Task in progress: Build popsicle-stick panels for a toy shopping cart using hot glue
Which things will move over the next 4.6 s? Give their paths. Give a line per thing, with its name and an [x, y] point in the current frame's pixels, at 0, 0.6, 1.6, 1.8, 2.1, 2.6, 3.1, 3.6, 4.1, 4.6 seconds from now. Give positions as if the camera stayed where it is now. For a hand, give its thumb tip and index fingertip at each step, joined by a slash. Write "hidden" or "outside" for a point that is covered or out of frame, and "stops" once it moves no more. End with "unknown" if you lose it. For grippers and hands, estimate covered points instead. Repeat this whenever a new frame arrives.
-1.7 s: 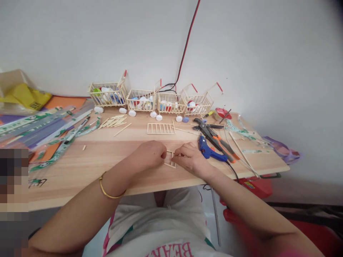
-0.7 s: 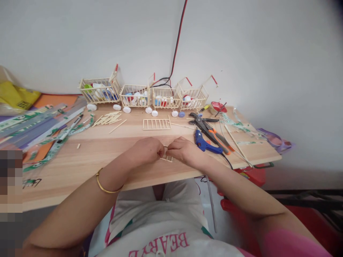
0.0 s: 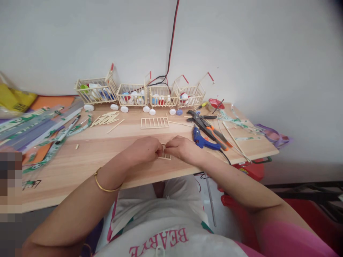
partly built wooden stick frame: [164, 153] [164, 154] [163, 151] [162, 152] [163, 152] [158, 162] [159, 161] [162, 157] [169, 147] [171, 136]
left hand: [155, 156]/[158, 160] [156, 155]/[159, 160] [159, 144]/[160, 145] [160, 144]/[159, 147] [158, 140]/[160, 143] [168, 151]/[163, 154] [167, 153]/[163, 154] [170, 149]/[166, 151] [169, 137]/[166, 139] [164, 123]/[162, 127]
right hand: [167, 153]/[166, 155] [167, 154]/[166, 155] [168, 161]/[167, 145] [169, 161]/[166, 146] [170, 154]/[172, 134] [174, 160]/[170, 141] [174, 160]/[165, 146] [178, 158]/[167, 143] [181, 150]/[171, 131] [171, 137]/[173, 136]

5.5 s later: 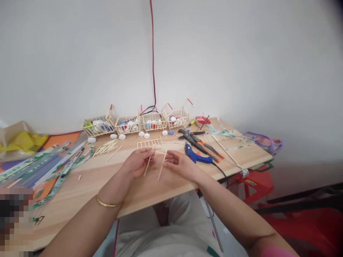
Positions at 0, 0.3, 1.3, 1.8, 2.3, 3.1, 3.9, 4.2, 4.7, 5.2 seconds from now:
partly built wooden stick frame: [156, 161] [153, 166] [134, 159] [122, 154] [122, 154] [122, 154] [122, 154] hidden hidden hidden
blue hot glue gun: [195, 156] [195, 156] [191, 155] [193, 155] [194, 156] [193, 149] [169, 151] [170, 151] [159, 154] [156, 154]
red bottle cap: hidden hidden hidden hidden hidden [127, 121] [144, 143] [141, 139] [139, 141] [138, 142]
right hand: [164, 164]/[164, 154] [184, 162]/[182, 156] [195, 159]/[200, 167] [201, 157]/[205, 166] [200, 160]/[197, 148] [188, 156]/[186, 142] [163, 155]/[162, 146] [161, 156]/[161, 158] [152, 159]/[158, 161] [149, 160]/[157, 161]

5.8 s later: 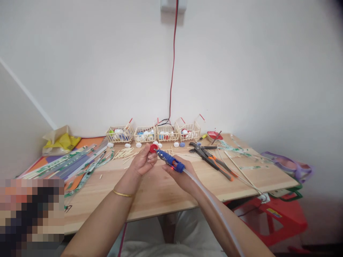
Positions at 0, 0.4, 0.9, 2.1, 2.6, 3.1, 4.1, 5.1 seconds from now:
left hand: [150, 143]/[155, 149] [151, 144]/[156, 149] [154, 145]/[157, 151] [157, 147]/[156, 152] [157, 147]/[158, 152] [155, 143]/[159, 149] [156, 145]/[158, 150] [156, 145]/[158, 150]

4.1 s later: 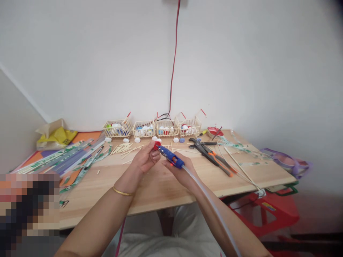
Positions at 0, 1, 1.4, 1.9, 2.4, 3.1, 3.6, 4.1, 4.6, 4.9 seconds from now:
blue hot glue gun: [171, 157] [170, 157] [171, 156] [168, 157] [176, 153] [169, 153] [170, 154] [185, 159] [181, 157] [173, 155]
red bottle cap: [157, 146] [156, 145] [156, 145] [156, 145] [151, 141] [153, 142] [155, 143] [155, 141] [153, 140] [152, 141]
left hand: [155, 140]/[157, 146] [156, 141]/[158, 146] [156, 142]/[158, 145] [155, 141]/[157, 145] [148, 135]/[153, 140] [149, 137]/[155, 140] [152, 140]/[157, 142] [158, 145]/[149, 130] [152, 138]/[153, 138] [149, 136]/[155, 139]
right hand: [164, 163]/[170, 164] [162, 162]/[166, 163] [161, 160]/[164, 164] [160, 163]/[164, 162] [167, 159]/[168, 161] [161, 159]/[162, 156] [161, 160]/[164, 158] [179, 165]/[184, 166] [172, 163]/[175, 163] [164, 161]/[170, 162]

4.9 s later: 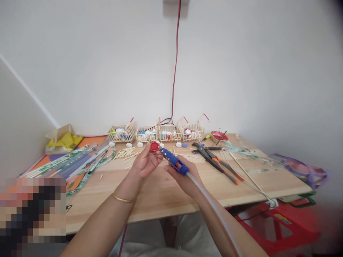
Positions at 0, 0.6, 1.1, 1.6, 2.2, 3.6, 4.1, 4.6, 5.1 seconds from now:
red bottle cap: [154, 146] [155, 148] [156, 149] [156, 149] [157, 149] [156, 150] [156, 149] [159, 150] [159, 152]
left hand: [151, 141]/[157, 145] [151, 142]/[158, 146] [154, 144]/[158, 148] [155, 145]/[158, 148] [155, 145]/[158, 149] [155, 148]/[158, 149] [156, 148]/[159, 149] [160, 155]/[158, 146] [162, 157]/[159, 148]
right hand: [166, 167]/[172, 169] [163, 168]/[168, 168] [163, 168]/[168, 168] [162, 168]/[168, 170] [162, 169]/[168, 170] [161, 169]/[167, 170] [160, 169]/[165, 170] [170, 169]/[170, 178] [176, 166]/[171, 175]

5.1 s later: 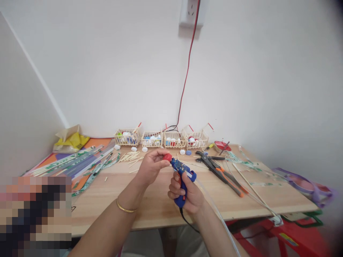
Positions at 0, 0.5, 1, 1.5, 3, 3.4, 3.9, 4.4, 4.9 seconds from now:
blue hot glue gun: [182, 173] [184, 171] [180, 168] [180, 169] [181, 171] [177, 170] [171, 164] [186, 177] [206, 178]
red bottle cap: [168, 158] [167, 157] [165, 153] [164, 153] [167, 156] [150, 146] [154, 150] [153, 150] [157, 150]
left hand: [170, 163]/[167, 154] [170, 162]/[168, 154] [165, 154]/[166, 153] [165, 156]/[166, 152] [168, 157]/[168, 155] [149, 142]/[153, 147] [149, 143]/[157, 151] [148, 142]/[155, 152] [155, 146]/[158, 148]
right hand: [184, 173]/[178, 181] [179, 176]/[177, 186] [169, 176]/[173, 179] [169, 177]/[172, 180] [169, 178]/[174, 179] [168, 178]/[176, 178] [162, 174]/[168, 173] [179, 184]/[185, 184] [209, 186]/[206, 182]

